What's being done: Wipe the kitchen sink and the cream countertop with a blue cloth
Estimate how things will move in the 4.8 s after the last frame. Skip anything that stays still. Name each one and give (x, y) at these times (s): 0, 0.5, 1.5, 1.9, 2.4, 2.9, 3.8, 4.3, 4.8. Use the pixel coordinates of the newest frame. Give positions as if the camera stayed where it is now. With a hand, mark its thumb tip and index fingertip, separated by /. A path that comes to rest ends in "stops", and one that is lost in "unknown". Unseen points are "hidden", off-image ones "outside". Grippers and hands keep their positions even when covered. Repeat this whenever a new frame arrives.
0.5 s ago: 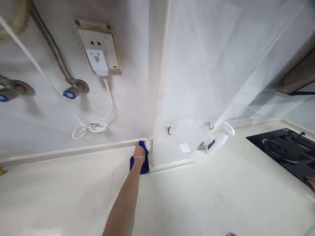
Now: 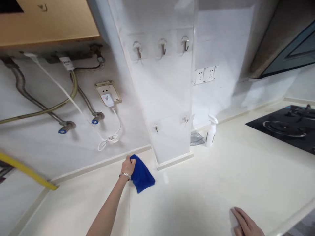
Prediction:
blue cloth: (141, 174) (144, 180) (150, 191) (148, 190) (146, 157) (146, 157) (204, 178) (170, 172) (103, 229)

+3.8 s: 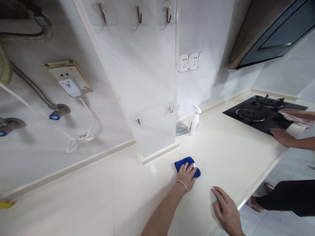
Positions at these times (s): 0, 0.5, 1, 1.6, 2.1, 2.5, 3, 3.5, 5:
blue cloth: (188, 167) (156, 165) outside (197, 189) (199, 168) (150, 192) (110, 220) (214, 189) outside
left hand: (197, 179)/(196, 168) (162, 172)/(161, 164) outside/(84, 231) (204, 207)/(210, 195) (203, 180)/(208, 173) (156, 205)/(157, 193) (124, 213)/(115, 213) (224, 207)/(227, 196) outside
right hand: (216, 202)/(212, 190) (218, 202)/(213, 190) (219, 202)/(214, 191) (221, 204)/(214, 190) (221, 204)/(214, 188) (221, 204)/(214, 189) (221, 205)/(214, 189) (244, 190)/(237, 186) (210, 205)/(206, 206)

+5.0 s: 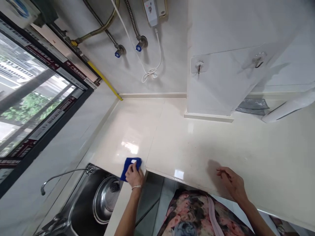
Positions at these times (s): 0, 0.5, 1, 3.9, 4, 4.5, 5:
blue cloth: (131, 168) (204, 163) (223, 169) (102, 161) (102, 163) (165, 143) (198, 149)
left hand: (138, 168)/(135, 163) (211, 176)/(215, 168) (226, 178)/(232, 176) (108, 158)/(105, 156) (110, 156)/(108, 155) (171, 149)/(172, 143) (202, 161)/(206, 153)
right hand: (222, 173)/(217, 171) (234, 174)/(228, 170) (248, 183)/(243, 180) (217, 163)/(216, 164) (215, 163)/(213, 162) (222, 174)/(217, 171) (225, 176)/(221, 175)

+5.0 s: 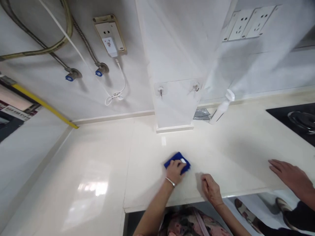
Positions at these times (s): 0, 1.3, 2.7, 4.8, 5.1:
blue cloth: (178, 163) (166, 157) (164, 161) (149, 118) (148, 130)
left hand: (183, 173)/(185, 164) (172, 161)/(173, 155) (161, 160)/(159, 157) (151, 122)/(154, 116) (151, 136)/(155, 129)
right hand: (205, 181)/(202, 181) (204, 180)/(201, 179) (219, 181)/(216, 183) unknown

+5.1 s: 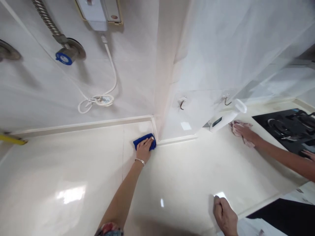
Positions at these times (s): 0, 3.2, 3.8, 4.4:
blue cloth: (145, 142) (142, 125) (156, 170) (182, 185)
left hand: (149, 150)/(153, 139) (145, 131)/(149, 123) (158, 180)/(164, 166) (180, 197)/(187, 188)

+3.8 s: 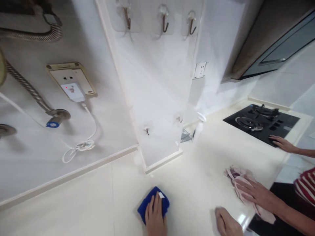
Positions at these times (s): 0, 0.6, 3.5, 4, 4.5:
blue cloth: (154, 204) (182, 212) (178, 141) (189, 152) (186, 197)
left hand: (158, 216)/(161, 196) (184, 228)/(188, 213) unknown
right hand: (220, 215)/(218, 219) (219, 211)/(217, 215) (177, 140)/(173, 136) (185, 151)/(184, 144) (183, 204)/(178, 186)

